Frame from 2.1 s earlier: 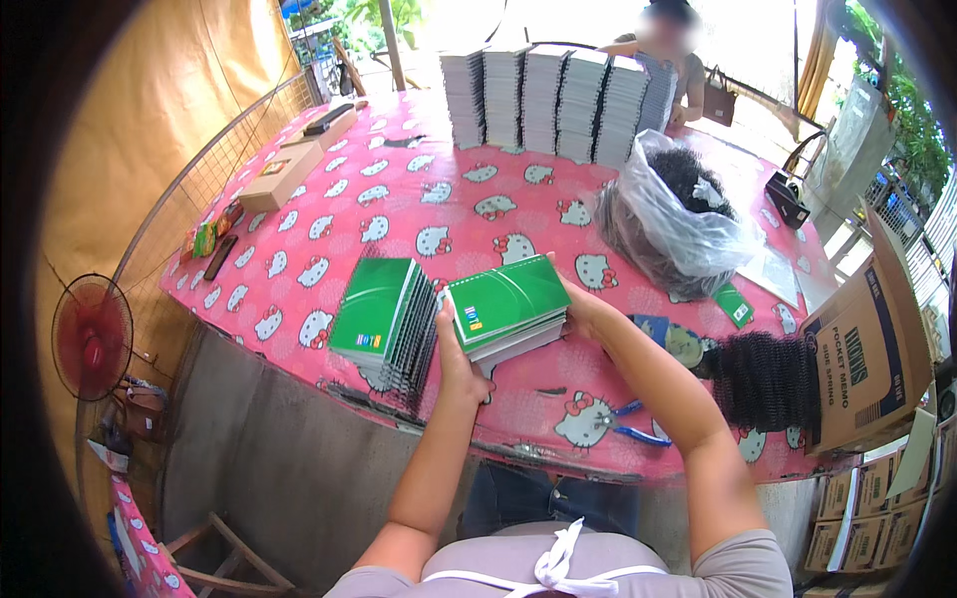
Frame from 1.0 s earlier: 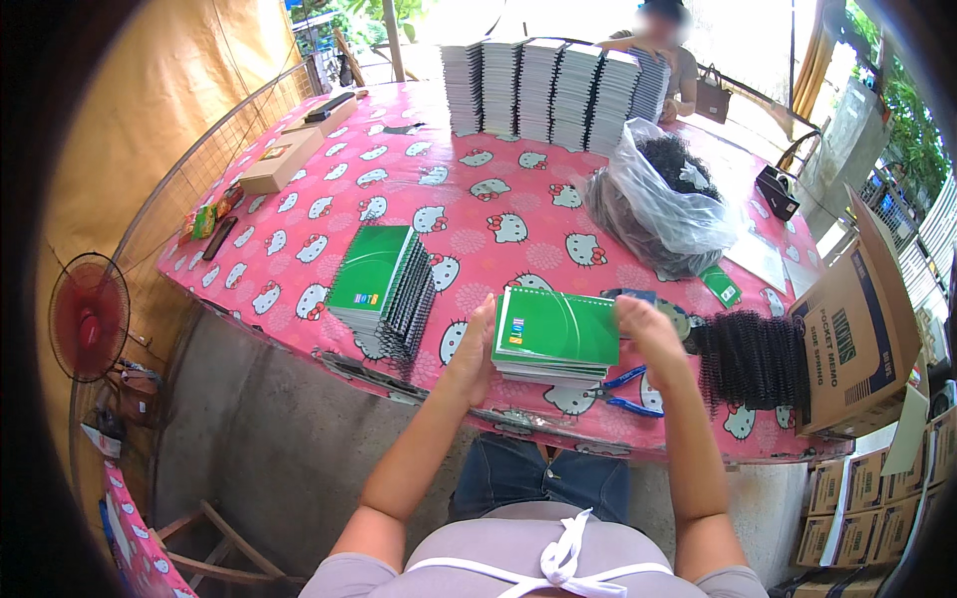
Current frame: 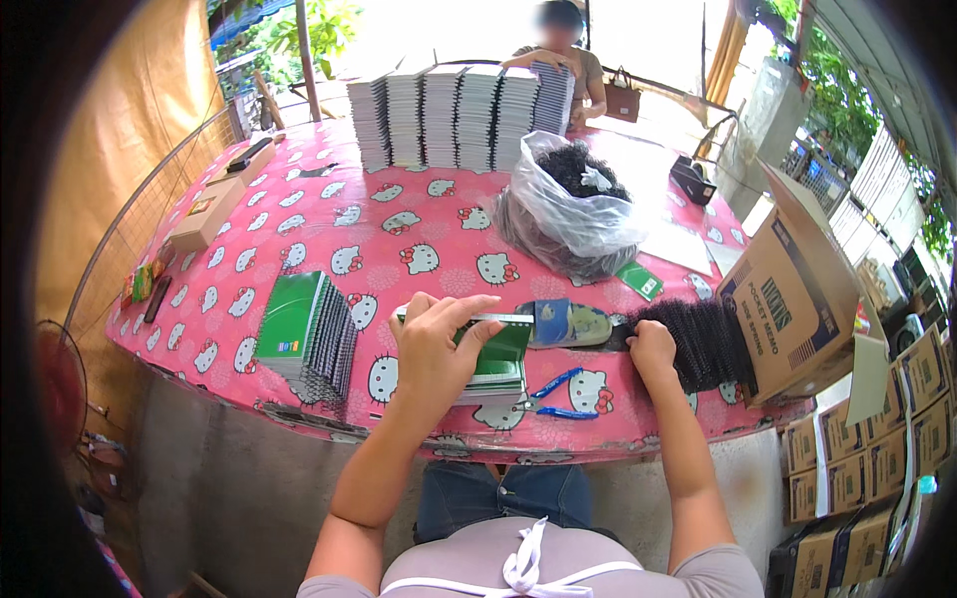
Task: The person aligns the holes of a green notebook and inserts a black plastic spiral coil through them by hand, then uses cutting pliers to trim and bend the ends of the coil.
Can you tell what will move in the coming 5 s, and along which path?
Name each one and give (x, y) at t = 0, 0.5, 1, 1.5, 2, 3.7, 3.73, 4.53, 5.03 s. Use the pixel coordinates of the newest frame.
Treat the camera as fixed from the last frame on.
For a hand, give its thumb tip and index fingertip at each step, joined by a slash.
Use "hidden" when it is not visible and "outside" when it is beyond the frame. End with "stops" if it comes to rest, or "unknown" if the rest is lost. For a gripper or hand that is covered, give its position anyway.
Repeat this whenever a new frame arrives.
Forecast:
green notebook: (486, 335) (485, 339) (483, 335) (478, 335) (481, 340) (473, 340) (475, 338) (574, 376) (625, 484)
blue slipper: (568, 324) (568, 324) (568, 324) (568, 324) (568, 324) (493, 271) (504, 271) (596, 343) (596, 343)
black plastic spiral coil: (634, 332) (589, 326) (576, 320) (553, 321) (567, 327) (475, 325) (478, 323) hidden hidden
left hand: (494, 324)/(491, 308) (503, 325)/(499, 317) (506, 329)/(499, 312) (502, 333)/(495, 313) (503, 336)/(496, 317) (424, 339)/(412, 309) (426, 339)/(415, 310) (587, 416)/(589, 398) (609, 417)/(618, 405)
right hand: (631, 337)/(641, 329) (568, 329)/(570, 307) (544, 327)/(548, 309) (521, 321)/(535, 311) (576, 262)/(572, 268) (539, 284)/(535, 259) (552, 288)/(551, 265) (593, 437)/(616, 418) (624, 443)/(634, 436)

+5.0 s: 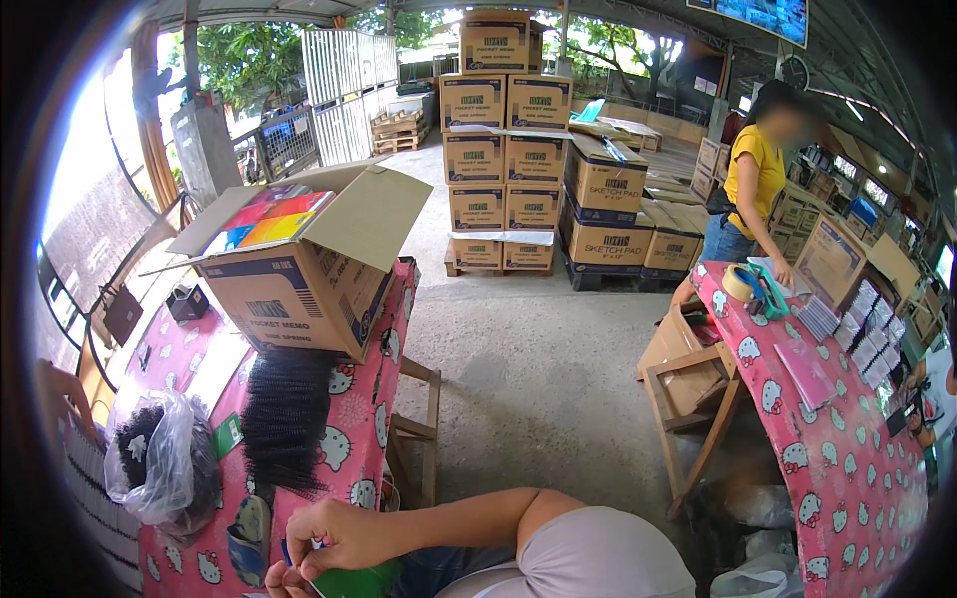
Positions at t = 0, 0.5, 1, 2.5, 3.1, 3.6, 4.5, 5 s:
green notebook: (356, 580) (337, 591) (400, 582) hidden hidden hidden hidden hidden
green notebook: outside outside outside outside (256, 583) (239, 594) outside outside
left hand: (290, 579)/(288, 559) (318, 583)/(328, 578) (373, 558)/(370, 558) unknown
right hand: (311, 577)/(307, 565) (325, 582)/(327, 577) (371, 560)/(377, 557) unknown

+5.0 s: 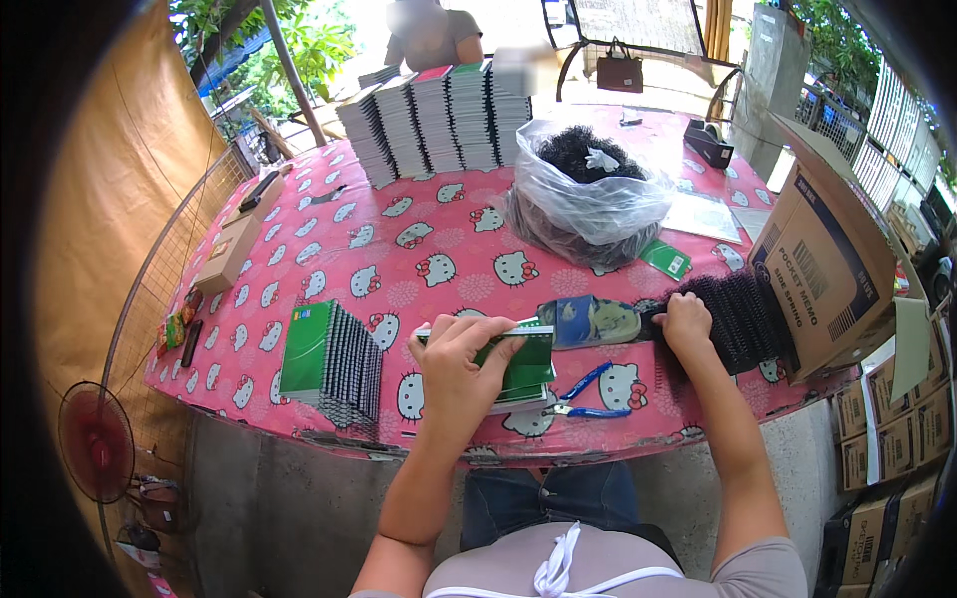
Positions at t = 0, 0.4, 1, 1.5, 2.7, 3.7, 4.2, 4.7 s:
blue slipper: (589, 320) (589, 320) (589, 320) (589, 320) (589, 320) (589, 320) (658, 236) (540, 280)
black plastic spiral coil: (668, 320) (651, 325) (659, 330) (668, 337) (611, 319) (603, 332) (618, 320) (547, 325)
left hand: (517, 344)/(510, 325) (521, 334)/(510, 317) (528, 334)/(516, 324) (529, 333)/(519, 324) (536, 338)/(520, 325) (528, 348)/(517, 328) (523, 346)/(504, 321) (490, 339)/(466, 304)
right hand: (659, 318)/(676, 310) (649, 324)/(658, 321) (657, 325)/(670, 323) (655, 339)/(670, 333) (578, 333)/(578, 321) (600, 282)/(596, 274) (616, 283)/(606, 253) (576, 291)/(563, 263)

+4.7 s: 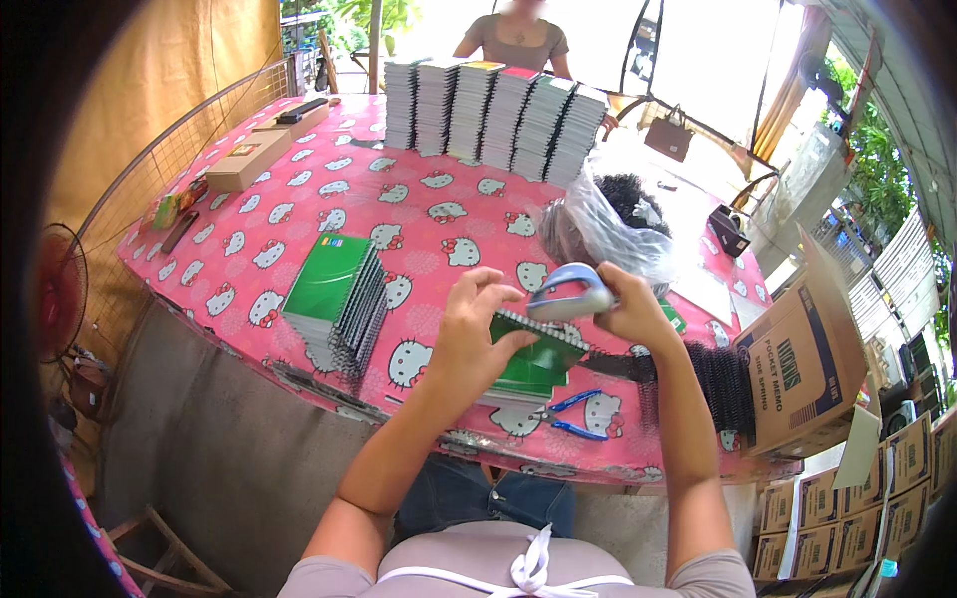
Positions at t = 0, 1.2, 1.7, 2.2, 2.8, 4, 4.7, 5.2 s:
green notebook: (537, 344) (514, 346) (514, 351) (346, 257) (326, 274) stops
green notebook: hidden (475, 338) (475, 338) (475, 338) (551, 345) (531, 350) (529, 349) (524, 347)
blue slipper: (573, 295) (588, 334) stops
blue-handled cutting pliers: (565, 416) (563, 418) (562, 424) (605, 405) (587, 421) stops
black plastic spiral coil: (565, 336) (549, 359) (540, 367) (321, 220) (350, 280) stops
left hand: (518, 332)/(512, 292) (519, 407)/(528, 392) (527, 406)/(524, 388) (303, 271)/(298, 286) (283, 281)/(254, 257) (539, 350)/(535, 336) stops
right hand: (598, 314)/(595, 286) (565, 436)/(579, 401) (555, 445)/(573, 410) (593, 420)/(608, 397) (559, 345)/(581, 328) (588, 360)/(595, 339) (570, 369)/(581, 336) (560, 354)/(574, 345)

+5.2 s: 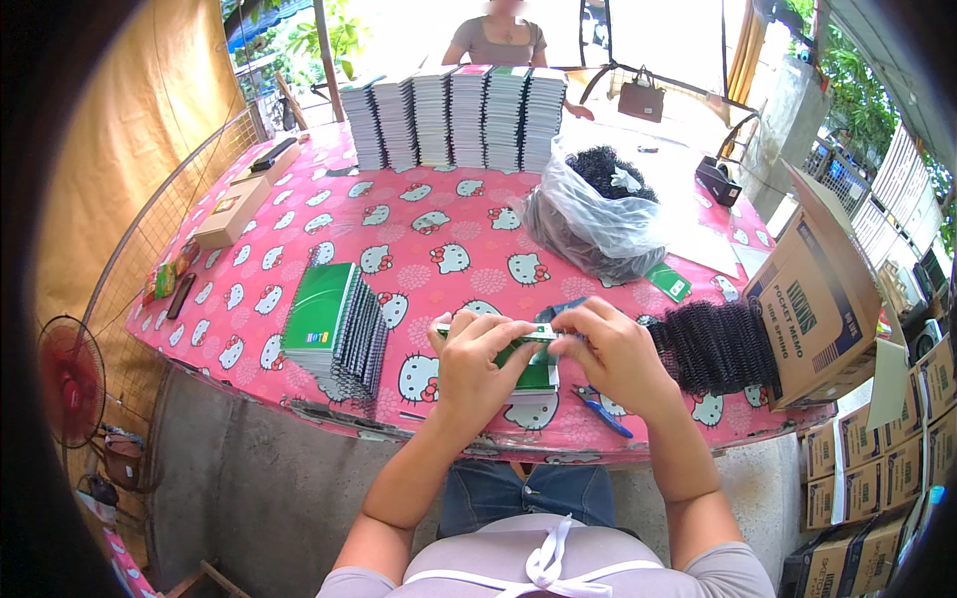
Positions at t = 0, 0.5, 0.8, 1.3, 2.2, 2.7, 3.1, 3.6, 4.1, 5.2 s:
green notebook: (511, 342) (524, 350) (516, 351) (511, 344) (488, 346) (504, 353) (426, 313) (321, 308) stops
green notebook: (495, 357) (495, 357) (495, 357) (495, 357) (495, 357) (495, 357) (495, 357) (495, 357) (495, 357) (512, 349)
blue slipper: (565, 312) (572, 311) (593, 307) (552, 270) (579, 326) stops
blue-handled cutting pliers: (597, 407) (597, 407) (597, 407) (597, 407) (590, 406) (551, 414) (603, 387) (594, 410) stops
black plastic spiral coil: (591, 338) (616, 346) (578, 348) (534, 332) (517, 347) (531, 353) (426, 307) (344, 306) stops
black plastic spiral coil: hidden hidden hidden hidden hidden hidden hidden hidden (658, 346) (585, 393)
left hand: (536, 347)/(529, 330) (532, 345)/(519, 322) (535, 347)/(517, 327) (496, 333)/(477, 298) (512, 390)/(516, 371) (516, 393)/(511, 384) (389, 333)/(375, 320) (342, 267)/(350, 259) (371, 271)/(377, 236) (523, 353)/(523, 323)
right hand: (556, 342)/(569, 330) (597, 333)/(605, 302) (607, 315)/(601, 267) (576, 301)/(557, 259) (603, 421)/(613, 384) (561, 440)/(567, 399) (601, 404)/(605, 380) (641, 353)/(665, 338) (655, 343)/(668, 339) (560, 416)/(562, 339)

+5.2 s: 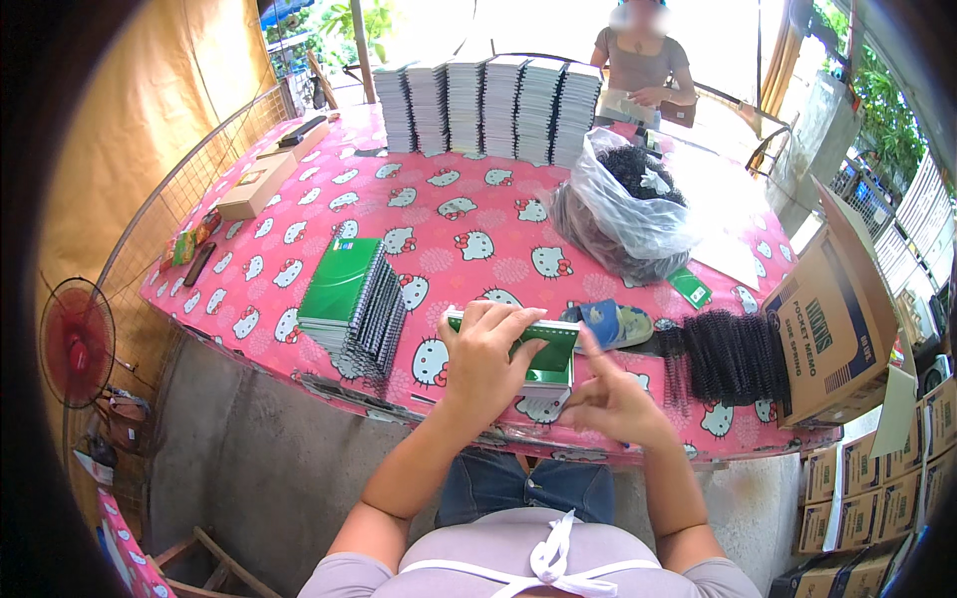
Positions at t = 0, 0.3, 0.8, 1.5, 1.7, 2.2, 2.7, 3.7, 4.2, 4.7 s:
blue slipper: (609, 324) (609, 324) (609, 324) (609, 324) (609, 324) (609, 324) (609, 326) (605, 277) (585, 306) (606, 328)
black plastic spiral coil: (598, 392) (619, 342) (617, 341) (611, 349) (606, 353) (605, 353) (625, 363) (563, 339) (563, 335) (555, 354)
left hand: (540, 346)/(542, 316) (549, 351)/(540, 329) (557, 348)/(547, 332) (554, 355)/(543, 335) (553, 358)/(541, 338) (553, 354)/(541, 337) (549, 358)/(542, 336) (501, 339)/(482, 306) (493, 344)/(486, 320) (542, 393)/(536, 378)
right hand: (571, 413)/(579, 335) (608, 343)/(610, 321) (597, 345)/(601, 328) (572, 355)/(586, 337) (567, 357)/(581, 341) (568, 345)/(580, 342) (629, 335)/(631, 308) (589, 313)/(582, 283) (616, 328)/(622, 307) (608, 422)/(630, 394)

